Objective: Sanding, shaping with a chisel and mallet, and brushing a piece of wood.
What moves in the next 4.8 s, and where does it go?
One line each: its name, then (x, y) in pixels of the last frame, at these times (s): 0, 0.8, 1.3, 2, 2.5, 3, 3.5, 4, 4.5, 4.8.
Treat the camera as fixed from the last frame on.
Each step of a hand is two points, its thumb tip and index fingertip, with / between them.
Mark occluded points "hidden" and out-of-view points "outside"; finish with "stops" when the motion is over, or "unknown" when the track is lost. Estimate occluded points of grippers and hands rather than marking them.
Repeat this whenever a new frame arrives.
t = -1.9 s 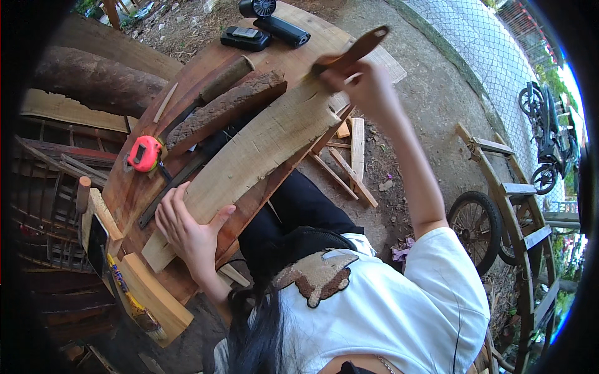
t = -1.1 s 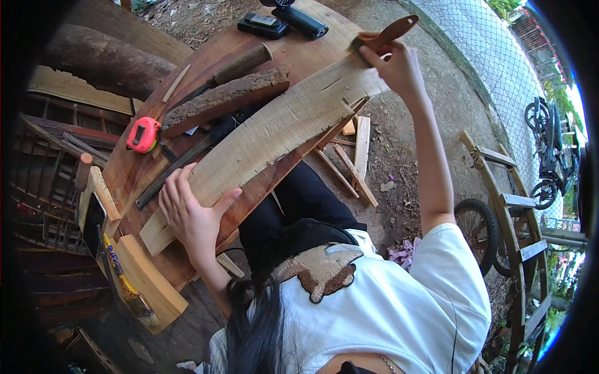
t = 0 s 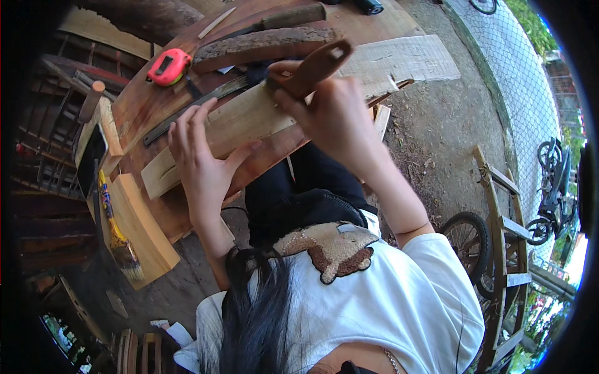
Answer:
paintbrush with brown wooden handle: (304, 75) (175, 130) (167, 160) (294, 92) (395, 69) (434, 68) (481, 67) (479, 65) (459, 52) (453, 45)
pale notched wooden plank: (281, 101) (245, 115) (245, 115) (245, 115) (245, 115) (294, 96) (312, 90) (319, 85) (315, 85) (313, 85)
left hand: (258, 140)/(211, 103) (176, 200)/(145, 190) (188, 201)/(133, 210) (190, 199)/(135, 205) (216, 173)/(198, 147) (223, 158)/(204, 137) (220, 156)/(203, 138) (219, 161)/(201, 139) stops
right hand: (301, 85)/(303, 73) (181, 158)/(183, 142) (174, 175)/(167, 148) (269, 108)/(271, 87) (369, 73)/(375, 59) (418, 69)/(419, 54) (461, 66)/(465, 55) (454, 64)/(455, 53) (439, 51)/(445, 48) (432, 47)/(436, 37)

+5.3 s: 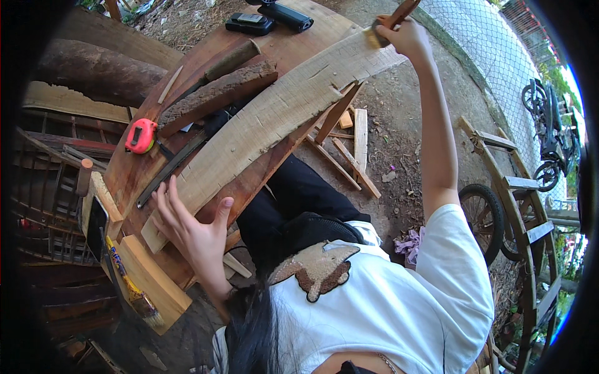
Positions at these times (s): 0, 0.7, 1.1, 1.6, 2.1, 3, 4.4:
paintbrush with brown wooden handle: (391, 22) (241, 110) (158, 179) (141, 235) (129, 258) (129, 205) (129, 205)
pale notched wooden plank: (267, 120) (285, 104) (285, 104) (260, 124) (257, 126) (254, 125) (312, 160)
left hand: (225, 195)/(170, 178) (266, 169)/(235, 126) (175, 169)/(166, 168) (155, 213)/(145, 212) (137, 240)/(125, 240) (236, 198)/(188, 161) (287, 182)/(305, 140)
right hand: (371, 31)/(375, 25) (235, 139)/(252, 115) (305, 106)/(311, 80) (328, 101)/(327, 89) (339, 92)/(337, 82) (363, 75)/(361, 58) (419, 137)/(416, 129)

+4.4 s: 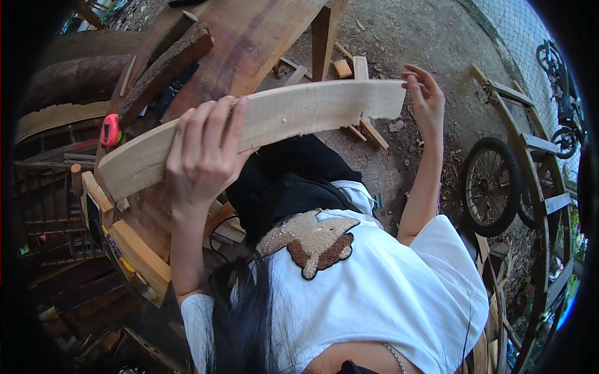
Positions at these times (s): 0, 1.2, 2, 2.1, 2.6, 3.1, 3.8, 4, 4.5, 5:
pale notched wooden plank: (271, 114) (322, 128) (319, 118) (324, 116) stops
left hand: (240, 144)/(240, 95) (322, 139)/(331, 127) (257, 140)/(269, 132) (258, 136)/(271, 128) (261, 139)/(272, 131) (235, 192)/(241, 184) (246, 242)/(244, 242) (268, 265)/(269, 266) (235, 228)/(241, 227) (256, 249)/(263, 247)
right hand: (409, 77)/(405, 67) (350, 172)/(357, 140) (323, 140)/(333, 120) (328, 130)/(336, 115) (332, 147)/(336, 145) (361, 149)/(361, 149) (294, 85)/(277, 80) (293, 84)/(272, 80) (124, 214)/(119, 212) (141, 173)/(139, 166)

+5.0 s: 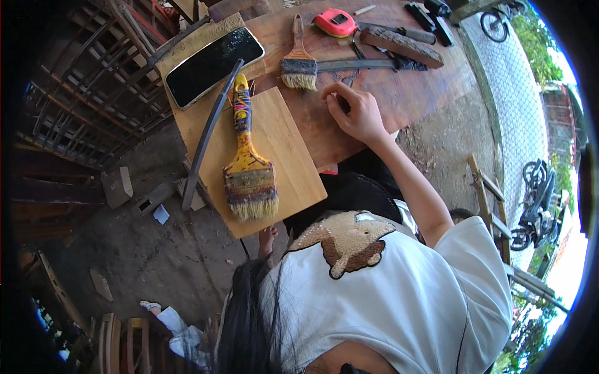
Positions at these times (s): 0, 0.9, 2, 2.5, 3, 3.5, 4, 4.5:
smooth tan wooden plank: (224, 195) (224, 195) (232, 178) (225, 175) (222, 215) (172, 239) (183, 240) (319, 256)
left hand: (268, 215)/(273, 216) (229, 236)/(234, 235) (234, 198)/(236, 192) (226, 189)/(230, 183) (226, 225)/(228, 222) (177, 237)/(176, 233) (185, 252)/(178, 240) (290, 268)/(293, 249)
right hand: (329, 101)/(327, 96) (312, 105)/(317, 97) (291, 244)/(289, 244) (291, 244)/(289, 245) (303, 276)/(299, 277) (328, 288)/(325, 289) (336, 279)/(335, 276) (337, 285)/(340, 278)

